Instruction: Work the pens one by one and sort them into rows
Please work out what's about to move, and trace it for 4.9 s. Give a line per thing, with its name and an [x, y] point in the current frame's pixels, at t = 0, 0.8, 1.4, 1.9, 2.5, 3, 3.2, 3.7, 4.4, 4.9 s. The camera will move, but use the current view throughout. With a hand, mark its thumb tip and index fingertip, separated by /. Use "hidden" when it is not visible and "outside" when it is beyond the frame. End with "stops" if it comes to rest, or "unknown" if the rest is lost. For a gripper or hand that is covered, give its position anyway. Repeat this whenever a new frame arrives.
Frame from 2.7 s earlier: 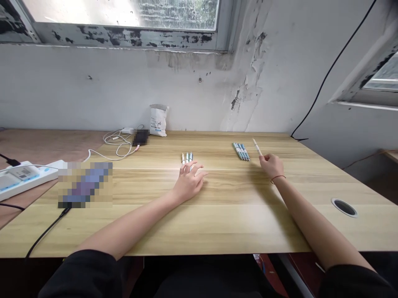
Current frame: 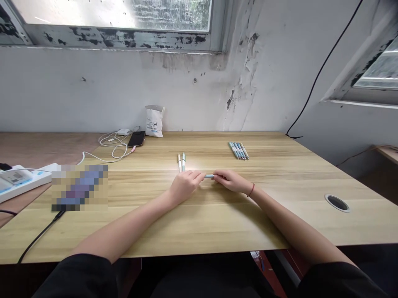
white pen with blue cap: [203, 176] [199, 177] [197, 179] [197, 179] [197, 179] [195, 179] [195, 179] [195, 179] [197, 178] [198, 174]
right hand: [215, 177]/[215, 183] [211, 176]/[209, 178] [210, 176]/[208, 177] [209, 177]/[208, 180] [210, 177]/[208, 176] [210, 177]/[208, 176] [210, 177]/[208, 177] [214, 172]/[212, 173] [210, 176]/[208, 177] [216, 170]/[213, 168]

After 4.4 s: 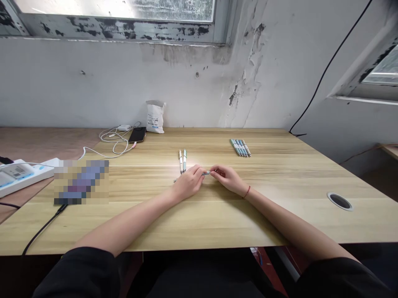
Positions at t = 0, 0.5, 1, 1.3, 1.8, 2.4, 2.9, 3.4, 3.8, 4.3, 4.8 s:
white pen with blue cap: [198, 175] [199, 171] [200, 171] [200, 171] [201, 173] [202, 173] [202, 173] [202, 173] [203, 174] [204, 172] [207, 171]
right hand: [212, 173]/[210, 174] [217, 167]/[214, 165] [216, 168]/[214, 166] [214, 170]/[213, 168] [214, 170]/[213, 175] [214, 174]/[214, 174] [215, 174]/[214, 175] [215, 174]/[213, 176] [215, 174]/[214, 178] [217, 172]/[218, 176] [213, 173]/[213, 174]

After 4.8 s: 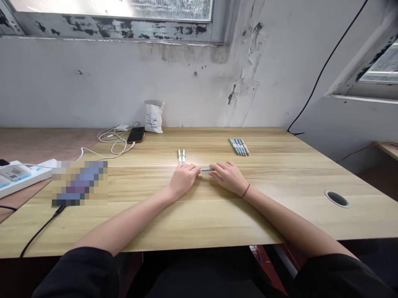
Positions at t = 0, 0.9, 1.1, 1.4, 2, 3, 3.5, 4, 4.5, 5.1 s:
white pen with blue cap: [206, 171] [251, 149] stops
white pen with green cap: [183, 156] [183, 156] [183, 156] [183, 157] [192, 153] [201, 170] stops
left hand: [199, 172]/[203, 170] [194, 167]/[198, 165] [191, 164]/[194, 160] [188, 163]/[185, 161] [191, 163]/[195, 165] [202, 173]/[204, 169] [203, 176]/[203, 174] [201, 174]/[203, 172] [203, 172]/[202, 177] [203, 175]/[202, 172]
right hand: [212, 173]/[213, 173] [252, 152]/[253, 153] [252, 151]/[251, 153] [251, 152]/[250, 151] [216, 168]/[215, 168] [210, 172]/[208, 171] [212, 172]/[212, 179] [212, 172]/[208, 175] [215, 172]/[210, 174] [210, 172]/[209, 174]

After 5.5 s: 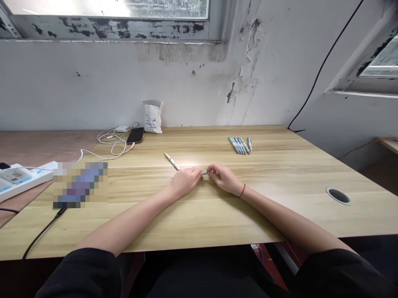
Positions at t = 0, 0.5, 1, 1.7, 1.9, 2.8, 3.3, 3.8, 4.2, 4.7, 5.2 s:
left hand: [202, 174]/[200, 176] [202, 174]/[200, 176] [201, 173]/[204, 169] [201, 174]/[208, 168] [200, 174]/[207, 168] [201, 173]/[202, 170] [200, 173]/[206, 168] [199, 171]/[203, 168] [199, 172]/[204, 169] stops
right hand: [209, 174]/[208, 174] [207, 175]/[206, 170] [211, 171]/[209, 171] [212, 171]/[209, 169] [216, 168]/[211, 168] [209, 172]/[206, 170] [210, 172]/[207, 168] [213, 168]/[212, 165] [211, 170]/[210, 168] [211, 170]/[212, 178] [211, 171]/[211, 173]

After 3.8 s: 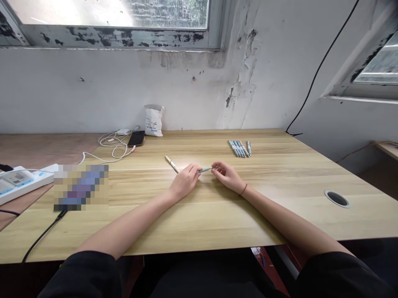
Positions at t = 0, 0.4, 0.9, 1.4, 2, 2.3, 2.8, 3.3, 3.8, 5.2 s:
white pen with green cap: [200, 171] [200, 172] [201, 173] [201, 173] [202, 174] [202, 174] [203, 174] [204, 174] [263, 141] [247, 145]
left hand: [199, 174]/[203, 171] [199, 174]/[204, 172] [201, 175]/[204, 174] [200, 175]/[204, 174] [201, 176]/[204, 174] [201, 176]/[204, 174] [202, 176]/[204, 174] [204, 175]/[204, 174] [230, 156]/[232, 151] [220, 161]/[227, 154]
right hand: [213, 170]/[212, 167] [211, 172]/[210, 170] [211, 173]/[212, 180] [211, 174]/[211, 176] [212, 175]/[210, 175] [211, 176]/[210, 174] [212, 174]/[213, 176] [210, 175]/[209, 174] [263, 151]/[261, 155] [244, 148]/[242, 150]

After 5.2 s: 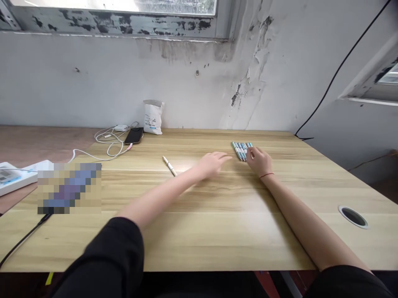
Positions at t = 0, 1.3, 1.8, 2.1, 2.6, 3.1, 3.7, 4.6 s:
white pen with cream cap: [170, 166] [192, 176] [194, 175] [193, 176] [193, 176] [193, 177] [194, 177] [193, 172]
left hand: [221, 165]/[230, 157] [192, 179]/[191, 178] [192, 177]/[196, 173] [193, 179]/[197, 174] [192, 178]/[197, 174] [192, 178]/[197, 175] [192, 178]/[197, 175] [191, 175]/[196, 170]
right hand: [248, 152]/[246, 153] [204, 176]/[202, 179] [202, 176]/[199, 173] [202, 177]/[200, 173] [202, 174]/[202, 177] [203, 174]/[202, 179] [205, 175]/[202, 175] [209, 170]/[206, 169]

